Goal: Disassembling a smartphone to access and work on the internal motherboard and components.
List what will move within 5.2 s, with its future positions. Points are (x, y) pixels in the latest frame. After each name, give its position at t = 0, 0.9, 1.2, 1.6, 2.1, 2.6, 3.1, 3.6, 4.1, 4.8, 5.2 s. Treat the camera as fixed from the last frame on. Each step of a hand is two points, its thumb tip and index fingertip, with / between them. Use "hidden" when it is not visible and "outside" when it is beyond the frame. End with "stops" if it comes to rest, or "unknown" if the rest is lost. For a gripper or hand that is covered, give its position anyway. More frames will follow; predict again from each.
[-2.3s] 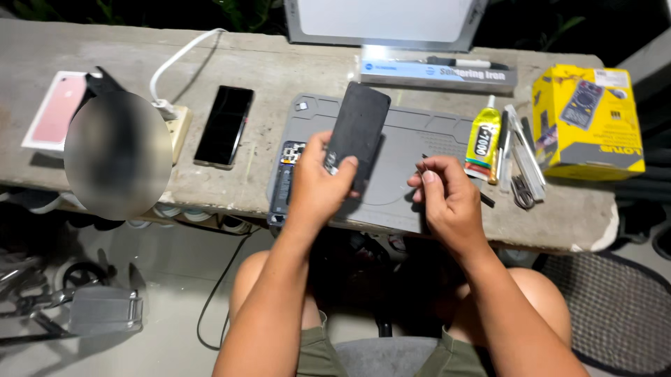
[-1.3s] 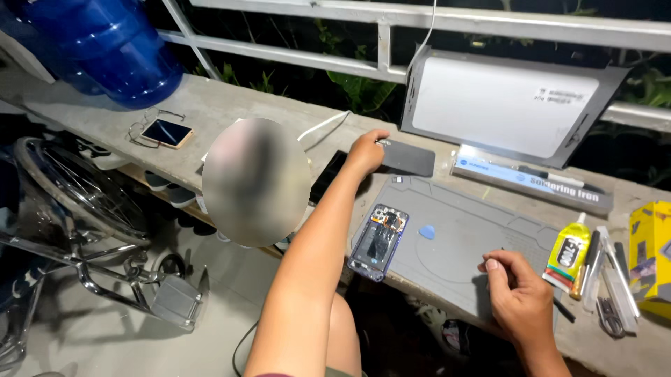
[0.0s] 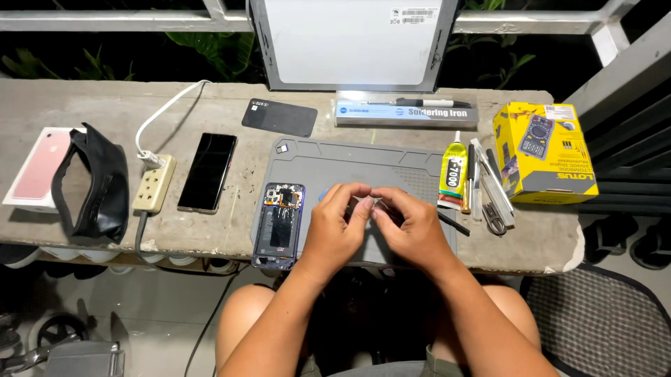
opened smartphone with exposed internals: (279, 225) (282, 223) (282, 220) (285, 217) (285, 218) (287, 216) (288, 213) (348, 224) (350, 230) (352, 234) (351, 235)
blue triangular pry pick: (325, 196) (325, 196) (325, 196) (325, 196) (330, 195) (355, 162) stops
left hand: (366, 198)/(368, 189) (282, 195)/(270, 197) (299, 227)/(260, 198) (298, 223)/(259, 194) (301, 228)/(259, 193) (306, 230)/(262, 191) (306, 231)/(269, 188) (361, 241)/(329, 196) stops
right hand: (374, 210)/(366, 195) (385, 193)/(382, 193) (360, 209)/(359, 174) (346, 199)/(342, 192) (329, 201)/(339, 192) (377, 162)/(370, 154) (357, 200)/(346, 185) (385, 206)/(376, 195) (375, 211)/(367, 204) (377, 206)/(368, 204) (369, 203)/(362, 202)

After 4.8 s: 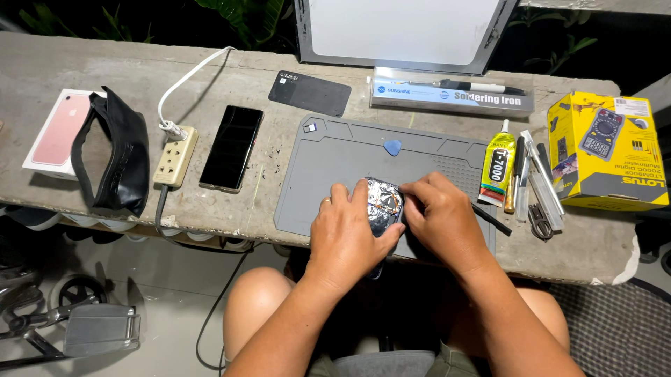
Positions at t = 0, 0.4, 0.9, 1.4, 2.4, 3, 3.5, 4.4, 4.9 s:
left hand: (399, 230)/(360, 184) (395, 231)/(360, 183) (395, 230)/(359, 183) (395, 229)/(359, 183) (395, 229)/(359, 183) (395, 231)/(360, 182) (373, 181)/(371, 171) (371, 177)/(372, 178) (369, 175)/(372, 177)
right hand: (410, 196)/(400, 192) (403, 192)/(394, 190) (398, 188)/(389, 187) (395, 190)/(387, 189) (394, 186)/(390, 188) (393, 181)/(391, 182) (393, 180)/(391, 179) (392, 183)/(387, 176) (396, 189)/(392, 186)

